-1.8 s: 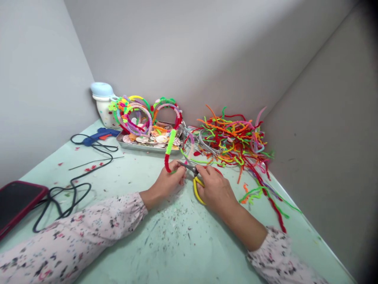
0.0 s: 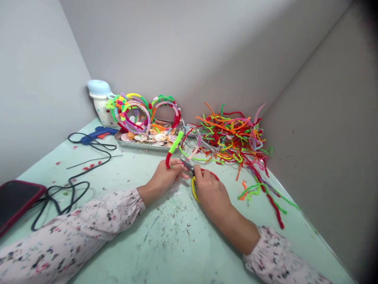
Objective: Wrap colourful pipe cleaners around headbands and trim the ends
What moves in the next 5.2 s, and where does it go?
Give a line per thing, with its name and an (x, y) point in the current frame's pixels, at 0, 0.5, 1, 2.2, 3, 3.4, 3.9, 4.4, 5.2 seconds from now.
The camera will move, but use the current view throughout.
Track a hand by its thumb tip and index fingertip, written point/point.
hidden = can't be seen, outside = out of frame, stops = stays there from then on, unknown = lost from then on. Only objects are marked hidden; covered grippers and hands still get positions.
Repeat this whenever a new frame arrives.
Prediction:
left hand: (186, 166)/(187, 168) (187, 167)/(186, 168) (187, 164)/(187, 166) (184, 167)/(189, 169) (184, 159)/(184, 163) stops
right hand: (204, 179)/(197, 169) (204, 180)/(198, 170) (200, 179)/(197, 170) (202, 179)/(196, 168) (196, 180)/(191, 182) (195, 181)/(207, 198) (194, 180)/(206, 198) (196, 179)/(211, 200) (196, 177)/(207, 194)

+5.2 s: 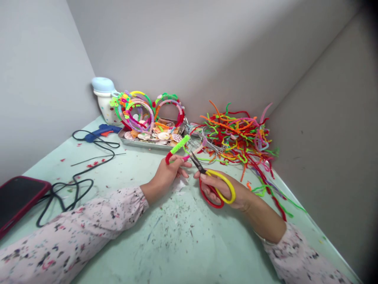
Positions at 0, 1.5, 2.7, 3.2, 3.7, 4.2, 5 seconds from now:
pipe-cleaner-wrapped headband: (174, 151) (175, 151) (176, 152) (172, 149) (182, 156) (201, 163) (200, 189)
red and yellow handled scissors: (205, 174) (206, 175) (209, 173) (215, 180) (211, 185) stops
left hand: (186, 159)/(187, 162) (187, 159)/(186, 162) (187, 160)/(186, 163) (184, 158)/(185, 162) (188, 160)/(190, 171) (192, 161)/(192, 157) (185, 156)/(188, 161)
right hand: (201, 176)/(212, 194) (203, 176)/(212, 192) (202, 180)/(202, 179) (219, 190)/(213, 181) (214, 186)/(211, 175) (219, 156)/(216, 166) (215, 163)/(211, 172)

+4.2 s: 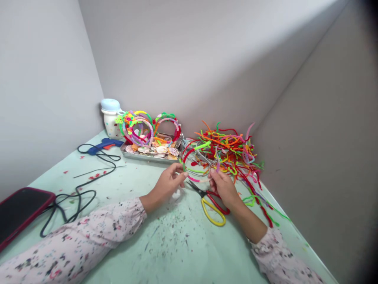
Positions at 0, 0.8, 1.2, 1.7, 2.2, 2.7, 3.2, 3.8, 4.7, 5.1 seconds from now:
pipe-cleaner-wrapped headband: (195, 175) (193, 197) (192, 197) (187, 204) (185, 221) stops
lime green pipe cleaner: (196, 171) (196, 171) (196, 171) (196, 171) (196, 171) (189, 170) (188, 168) (225, 149) (195, 149) (189, 148)
left hand: (187, 173)/(187, 170) (181, 169)/(184, 173) (181, 168)/(183, 173) (181, 168)/(181, 175) (182, 174)/(184, 177) (184, 174)/(186, 178) (182, 174)/(183, 180) (182, 170)/(184, 171) (182, 171)/(182, 176) (179, 168)/(180, 174)
right hand: (211, 169)/(209, 178) (208, 174)/(205, 183) (207, 176)/(204, 184) (200, 183)/(202, 194) (204, 174)/(202, 179) (198, 169)/(194, 168) (198, 172)/(195, 172) (229, 151)/(228, 153) (199, 164)/(197, 163) (205, 182)/(205, 181)

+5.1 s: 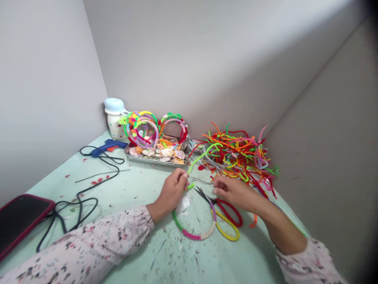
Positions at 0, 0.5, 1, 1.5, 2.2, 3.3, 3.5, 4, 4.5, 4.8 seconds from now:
red and yellow handled scissors: (214, 205) (220, 202) (244, 200) stops
lime green pipe cleaner: (202, 155) (201, 157) (219, 164) (228, 171) (230, 171) (232, 172) (231, 173) stops
left hand: (187, 174)/(188, 180) (188, 176)/(188, 181) (194, 181)/(194, 186) (200, 191)/(199, 196) (199, 192)/(200, 195) (196, 192)/(198, 194) (195, 192)/(198, 194) (195, 190)/(196, 193) (195, 188)/(195, 191) (197, 188)/(196, 192)
right hand: (215, 190)/(215, 189) (230, 203)/(225, 198) (203, 182)/(200, 181) (204, 184)/(204, 191) (207, 181)/(206, 189) stops

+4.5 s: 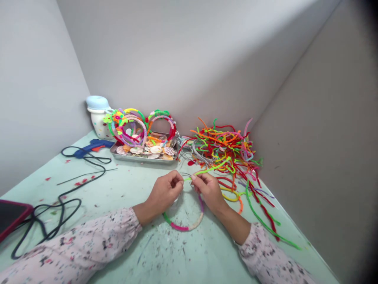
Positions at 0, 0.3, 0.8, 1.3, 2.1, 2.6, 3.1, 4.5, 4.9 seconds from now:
lime green pipe cleaner: (214, 167) (214, 167) (216, 165) (214, 165) (214, 168) (217, 168) (215, 167) (213, 170) (214, 175)

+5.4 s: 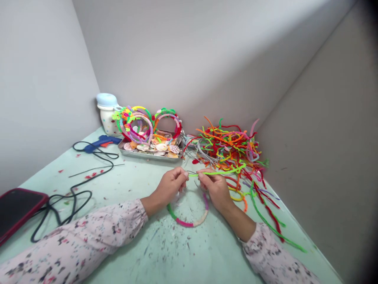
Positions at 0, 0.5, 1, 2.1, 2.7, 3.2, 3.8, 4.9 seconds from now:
lime green pipe cleaner: (219, 173) (216, 172) (216, 168) (215, 163) (216, 163) (210, 166) stops
left hand: (188, 173)/(186, 182) (193, 178)/(192, 178) (193, 181)/(194, 179) (191, 181)/(192, 182) (192, 182)/(190, 186) (193, 187)/(186, 194) stops

